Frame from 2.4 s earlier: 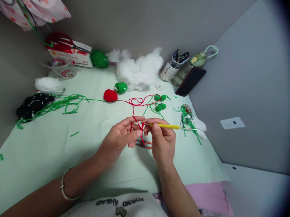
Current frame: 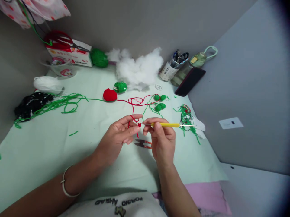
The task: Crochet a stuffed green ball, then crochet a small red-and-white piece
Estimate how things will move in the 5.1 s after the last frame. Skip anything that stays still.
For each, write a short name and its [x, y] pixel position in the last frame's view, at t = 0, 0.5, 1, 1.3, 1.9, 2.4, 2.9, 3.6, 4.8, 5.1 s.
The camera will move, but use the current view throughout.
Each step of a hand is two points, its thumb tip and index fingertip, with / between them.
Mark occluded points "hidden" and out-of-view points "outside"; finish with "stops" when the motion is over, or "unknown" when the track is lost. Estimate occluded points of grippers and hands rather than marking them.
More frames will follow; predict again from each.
yellow-handled crochet hook: [167, 125] [151, 145] [165, 138] [170, 127] [166, 131] [168, 127] [150, 152] [165, 128] [163, 129] [165, 128]
small red crochet piece: [139, 125] [137, 129] [141, 128] [139, 128] [139, 126] [140, 127] [137, 128] [141, 128] [142, 128] [147, 126]
left hand: [142, 126]/[142, 117] [141, 124]/[143, 120] [143, 127]/[145, 118] [140, 125]/[142, 115] [143, 127]/[145, 118] [143, 129]/[144, 119] [142, 125]/[144, 119] [143, 128]/[143, 116] [144, 132]/[143, 115] [146, 135]/[146, 120]
right hand: [155, 122]/[149, 123] [142, 132]/[136, 125] [148, 128]/[144, 124] [157, 126]/[150, 125] [150, 126]/[145, 124] [155, 124]/[149, 125] [143, 132]/[135, 127] [151, 124]/[146, 123] [144, 124]/[147, 123] [148, 123]/[152, 122]

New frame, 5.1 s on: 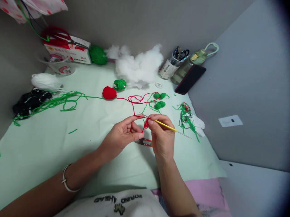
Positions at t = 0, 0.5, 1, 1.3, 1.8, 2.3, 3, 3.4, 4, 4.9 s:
yellow-handled crochet hook: [165, 125] [163, 129] [159, 130] [159, 128] [159, 129] [160, 127] [160, 129] [159, 130] [166, 126] [156, 142]
small red crochet piece: [146, 124] [144, 124] [139, 124] [140, 125] [141, 125] [143, 123] [142, 124] [141, 122] [142, 123] [142, 125]
left hand: [146, 133]/[146, 117] [141, 123]/[142, 114] [138, 122]/[141, 112] [136, 122]/[139, 111] [134, 121]/[136, 110] [132, 121]/[135, 109] [142, 124]/[139, 112] [141, 120]/[139, 112] [141, 123]/[143, 110] [143, 123]/[138, 107]
right hand: [148, 120]/[152, 119] [145, 123]/[147, 122] [140, 126]/[142, 125] [140, 126]/[145, 124] [140, 126]/[145, 124] [143, 123]/[148, 122] [142, 124]/[147, 124] [142, 123]/[144, 121] [150, 122]/[147, 120] [146, 127]/[140, 121]

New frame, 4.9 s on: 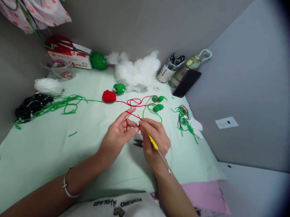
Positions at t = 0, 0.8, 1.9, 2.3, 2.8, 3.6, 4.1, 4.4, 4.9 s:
yellow-handled crochet hook: [154, 143] [172, 139] [167, 129] [164, 124] [168, 126] [165, 137] [170, 133] [165, 125] [152, 145]
small red crochet piece: [140, 127] [139, 125] [142, 126] [143, 126] [145, 124] [141, 127] [138, 124] [136, 125] [138, 131]
left hand: [141, 125]/[137, 109] [137, 124]/[142, 118] [135, 120]/[137, 113] [138, 126]/[136, 106] [136, 122]/[135, 110] [142, 127]/[139, 113] [137, 126]/[140, 115] [136, 125]/[139, 113] [141, 126]/[139, 114]
right hand: [144, 129]/[138, 123] [152, 131]/[144, 128] [152, 125]/[146, 125] [155, 122]/[149, 124] [157, 122]/[151, 123] [148, 129]/[143, 127] [153, 127]/[148, 123] [153, 123]/[148, 122] [142, 130]/[135, 126]

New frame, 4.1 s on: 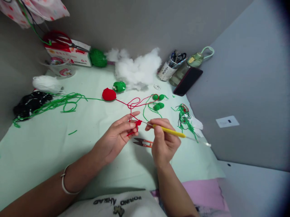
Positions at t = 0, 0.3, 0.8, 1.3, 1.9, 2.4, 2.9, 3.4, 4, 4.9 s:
yellow-handled crochet hook: [171, 131] [166, 124] [153, 144] [164, 128] [156, 148] [165, 128] [169, 130] [164, 127] [166, 122] [163, 126]
small red crochet piece: [138, 123] [137, 124] [138, 129] [139, 126] [137, 126] [140, 124] [138, 123] [139, 125] [136, 124] [146, 124]
left hand: [137, 124]/[140, 113] [137, 124]/[140, 111] [141, 124]/[140, 112] [139, 125]/[139, 110] [138, 123]/[140, 113] [141, 126]/[143, 117] [137, 124]/[141, 114] [139, 125]/[142, 116] [136, 121]/[138, 113] [141, 130]/[141, 119]
right hand: [154, 126]/[149, 121] [154, 121]/[148, 121] [143, 129]/[135, 124] [147, 125]/[141, 124] [142, 133]/[135, 127] [149, 123]/[143, 122] [154, 124]/[148, 123] [149, 123]/[144, 121] [158, 119]/[152, 121] [146, 122]/[150, 121]

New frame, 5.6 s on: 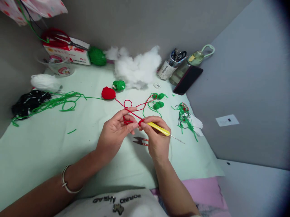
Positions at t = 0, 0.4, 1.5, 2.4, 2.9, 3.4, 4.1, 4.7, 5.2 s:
yellow-handled crochet hook: [159, 128] [158, 128] [155, 133] [163, 131] [158, 139] [162, 119] [158, 136] [162, 120] [150, 141]
small red crochet piece: [140, 123] [140, 123] [137, 123] [135, 121] [137, 124] [136, 126] stops
left hand: [139, 122]/[136, 109] [133, 118]/[133, 108] [138, 121]/[135, 107] [135, 118]/[132, 107] [137, 122]/[136, 111] [136, 122]/[137, 113] [135, 121]/[138, 115] [136, 122]/[136, 112] [136, 122]/[138, 114]
right hand: [140, 122]/[143, 123] [140, 122]/[144, 122] [138, 124]/[139, 125] [149, 123]/[144, 119] [144, 128]/[138, 122] [154, 119]/[147, 121] [141, 129]/[136, 125] [154, 121]/[147, 122] [140, 129]/[133, 123]

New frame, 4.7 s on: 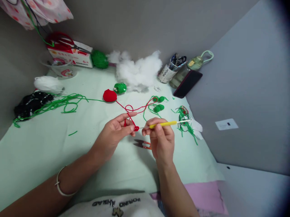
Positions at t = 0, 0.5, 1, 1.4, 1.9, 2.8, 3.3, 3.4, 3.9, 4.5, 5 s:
yellow-handled crochet hook: [163, 124] [152, 145] [160, 127] [165, 124] [161, 140] [162, 149] [166, 130] [161, 134] [164, 136] [153, 145] [158, 142]
right hand: [156, 125]/[148, 125] [142, 132]/[135, 127] [148, 126]/[142, 124] [157, 123]/[149, 123] [146, 129]/[141, 126] [143, 137]/[138, 130] [153, 129]/[146, 127] [148, 129]/[141, 127] [148, 130]/[143, 126] [143, 133]/[137, 127] [144, 131]/[139, 127]

